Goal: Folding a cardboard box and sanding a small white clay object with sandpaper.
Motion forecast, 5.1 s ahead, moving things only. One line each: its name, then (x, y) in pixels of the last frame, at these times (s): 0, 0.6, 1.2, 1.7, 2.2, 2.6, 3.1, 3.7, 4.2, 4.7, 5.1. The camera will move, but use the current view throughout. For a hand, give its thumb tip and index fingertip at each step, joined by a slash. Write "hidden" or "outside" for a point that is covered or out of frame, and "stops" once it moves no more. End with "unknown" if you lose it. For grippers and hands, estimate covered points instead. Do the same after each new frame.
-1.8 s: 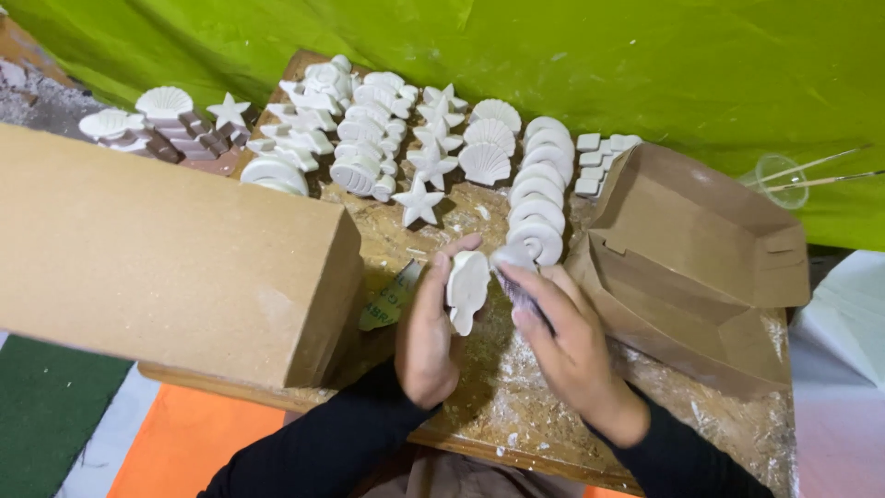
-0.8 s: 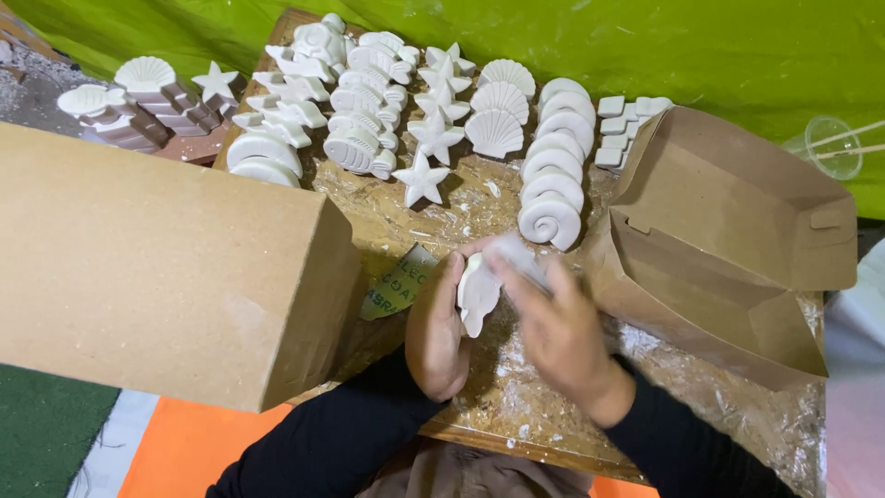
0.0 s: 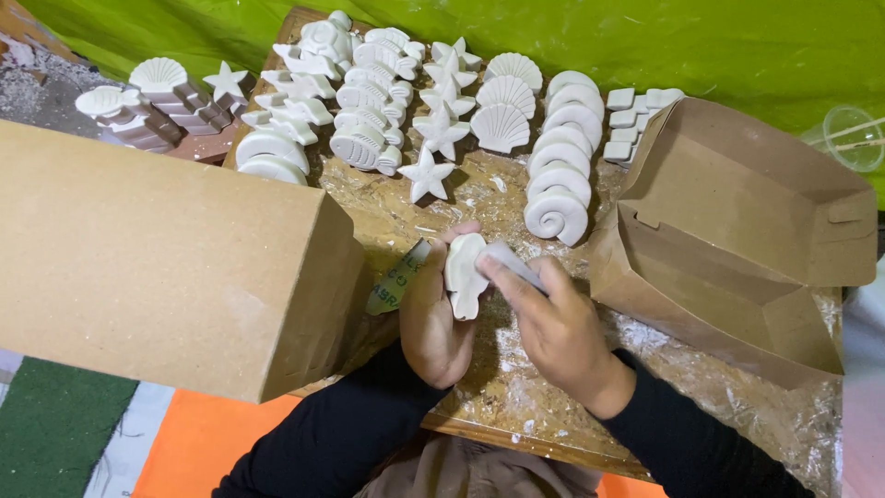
white fish-shaped clay piece: (466, 274) (465, 277) (461, 277) (464, 279) (474, 282) (476, 280) (482, 285) (470, 276) (470, 282) stops
folded gray sandpaper: (512, 266) (509, 279) (505, 293) (507, 294) (504, 307) (497, 311) (517, 271) (505, 305) (502, 311) (508, 276) (521, 260)
left hand: (434, 249)/(477, 229) (478, 293)/(476, 245) (474, 273)/(471, 239) (467, 269)/(479, 243) (447, 248)/(493, 242) (447, 247)/(498, 235) (456, 248)/(505, 238) (439, 245)/(486, 238) (443, 252)/(489, 244) (442, 248)/(493, 239) (452, 239)/(497, 225)
right hand: (519, 294)/(491, 260) (513, 305)/(486, 277) (504, 320)/(482, 289) (513, 310)/(484, 284) (504, 327)/(478, 297) (510, 335)/(475, 303) (532, 290)/(496, 263) (512, 315)/(480, 291) (510, 323)/(479, 298) (511, 299)/(485, 272) (533, 293)/(493, 254)

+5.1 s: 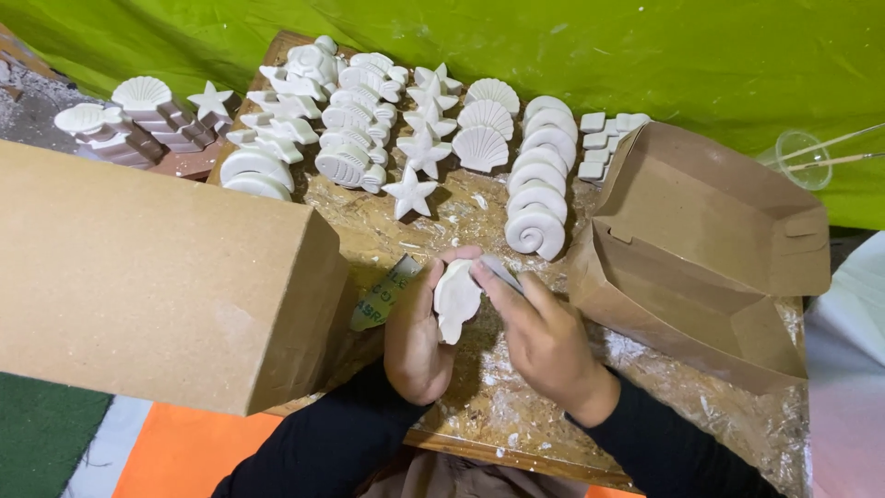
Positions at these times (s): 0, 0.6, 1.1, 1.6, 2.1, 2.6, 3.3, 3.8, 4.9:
white fish-shaped clay piece: (458, 297) (460, 297) (464, 296) (462, 302) (448, 289) (443, 287) (456, 288) (466, 298) (457, 300)
folded gray sandpaper: (502, 274) (500, 274) (485, 306) (494, 282) (476, 336) (486, 306) (479, 325) (501, 278) (506, 280)
left hand: (436, 253)/(479, 240) (438, 262)/(486, 251) (436, 265)/(489, 257) (445, 258)/(488, 248) (450, 319)/(416, 256) (445, 320)/(413, 249) (419, 256)/(458, 240) (446, 261)/(488, 247) (430, 275)/(482, 260)
right hand: (514, 306)/(475, 268) (509, 308)/(480, 271) (488, 325)/(458, 302) (510, 302)/(466, 274) (495, 345)/(443, 330) (490, 324)/(458, 302) (491, 341)/(450, 323) (516, 301)/(474, 273) (517, 302)/(482, 282)

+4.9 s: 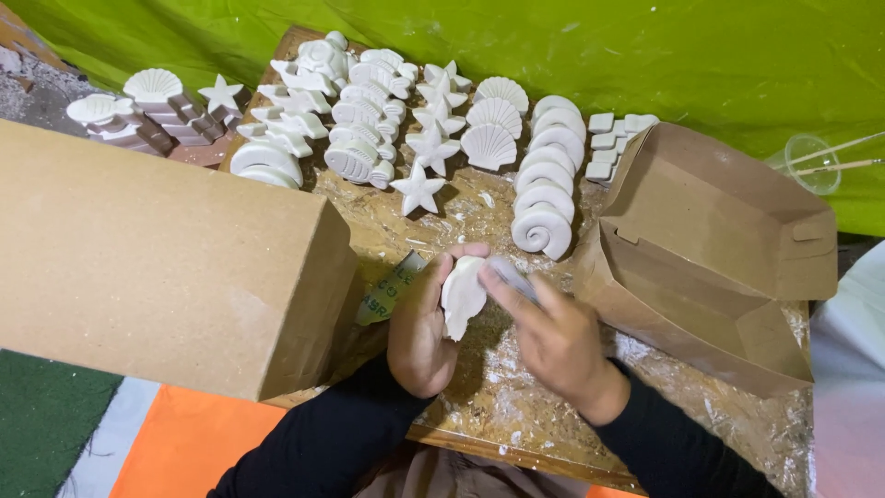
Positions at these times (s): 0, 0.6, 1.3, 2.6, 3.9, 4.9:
folded gray sandpaper: (512, 277) (507, 283) (499, 285) (510, 281) (501, 291) (491, 300)
left hand: (437, 268)/(489, 255) (445, 255)/(490, 241) (439, 254)/(482, 239) (441, 256)/(487, 238) (442, 260)/(490, 252) (429, 260)/(471, 245)
right hand: (522, 299)/(488, 278) (525, 307)/(481, 278) (510, 313)/(467, 285) (525, 307)/(484, 278) (502, 305)/(472, 287) (503, 313)/(458, 295)

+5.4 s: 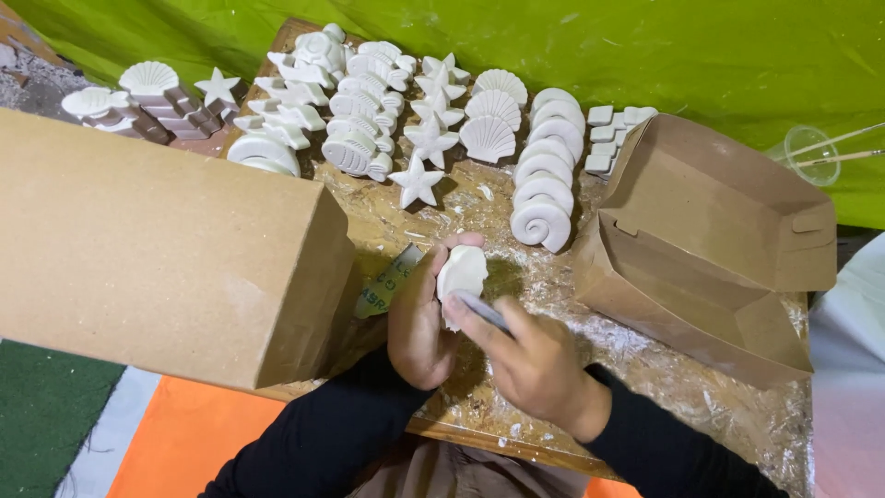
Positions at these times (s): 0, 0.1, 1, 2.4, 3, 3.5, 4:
white fish-shaped clay piece: (460, 284) (465, 285) (455, 285) (470, 285) (485, 284) (479, 280) (500, 287)
folded gray sandpaper: (481, 310) (498, 288) (519, 252) (507, 268) stops
left hand: (428, 253)/(463, 240) (437, 251)/(474, 238) (424, 247)/(477, 234) (456, 262)/(480, 248) (481, 285)/(489, 256) (466, 278)/(476, 250) (499, 291)/(515, 254)
right hand: (496, 330)/(449, 307) (503, 309)/(463, 289) (532, 285)/(507, 245) (484, 329)/(491, 289) (493, 321)/(506, 311) (490, 309)/(496, 300) (521, 285)/(512, 286)

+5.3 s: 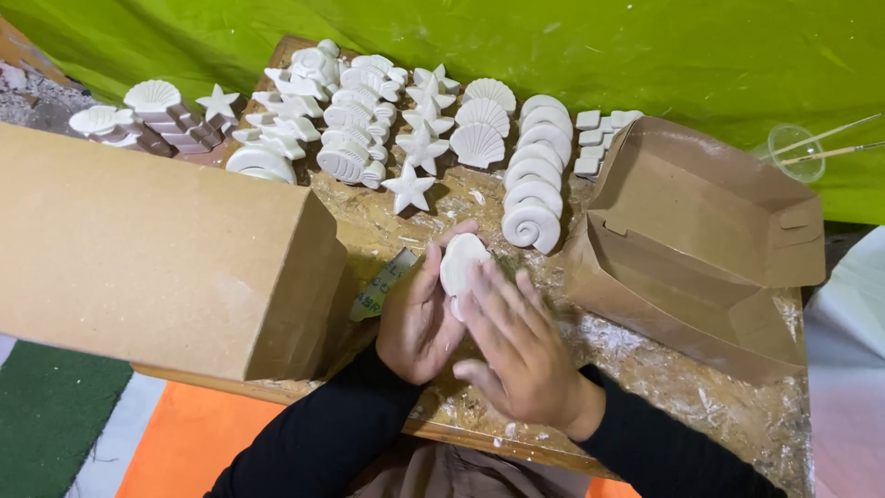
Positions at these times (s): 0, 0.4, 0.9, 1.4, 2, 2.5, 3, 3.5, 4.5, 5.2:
white fish-shaped clay piece: (466, 273) (459, 269) (476, 289) (467, 301) (481, 299) (472, 309) (508, 299) (515, 289) (509, 298) (427, 255)
left hand: (427, 244)/(480, 226) (450, 274)/(455, 223) (465, 301)/(485, 261) (435, 269)/(473, 254) (468, 303)/(477, 268) (457, 312)/(474, 279) (521, 369)/(502, 282) (518, 327)/(499, 264) (474, 302)/(496, 266) (422, 251)/(435, 220)
right hand: (453, 373)/(464, 298) (484, 325)/(501, 265) (488, 315)/(492, 310) (474, 335)/(491, 337) (494, 314)/(502, 294) (500, 343)/(515, 319) (501, 317)/(510, 287) (546, 292)/(544, 256) (532, 277)/(510, 261) (489, 313)/(499, 287)

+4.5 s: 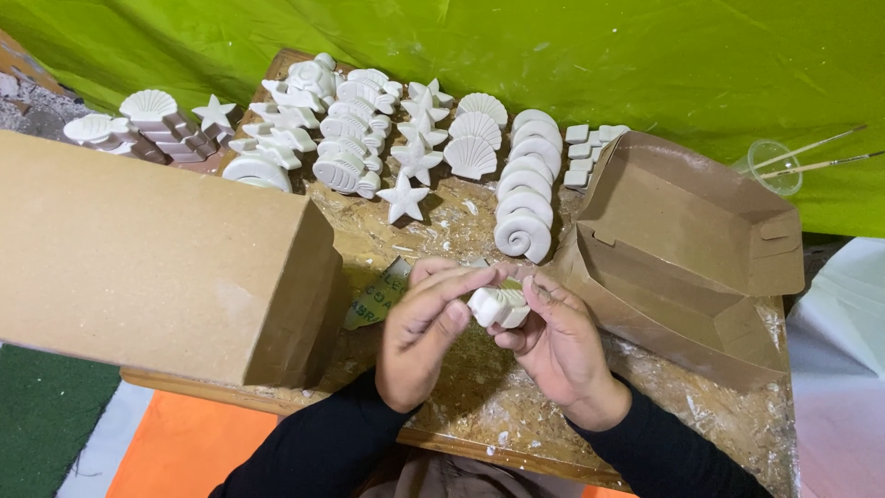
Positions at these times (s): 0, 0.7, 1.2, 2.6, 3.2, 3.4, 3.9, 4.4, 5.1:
white fish-shaped clay piece: (499, 306) (419, 264) (435, 258) (478, 297) (476, 287) (473, 286) (465, 284) (455, 281) (453, 273)
folded gray sandpaper: hidden (476, 276) (490, 275) (505, 262) (514, 272) (507, 264) (508, 274) (499, 292) (487, 297)
left hand: (465, 310)/(486, 275) (414, 260)/(427, 230) (414, 267)/(428, 226) (468, 298)/(478, 245) (457, 296)/(463, 242) (454, 295)/(461, 243) (443, 285)/(461, 237) (430, 277)/(453, 237) (425, 270)/(442, 226)
right hand: (522, 286)/(500, 270) (480, 321)/(489, 296) (490, 315)/(487, 270) (526, 291)/(498, 256) (521, 294)/(514, 249) (511, 304)/(500, 258) (520, 306)/(488, 270) (514, 323)/(478, 287) (498, 329)/(478, 292)

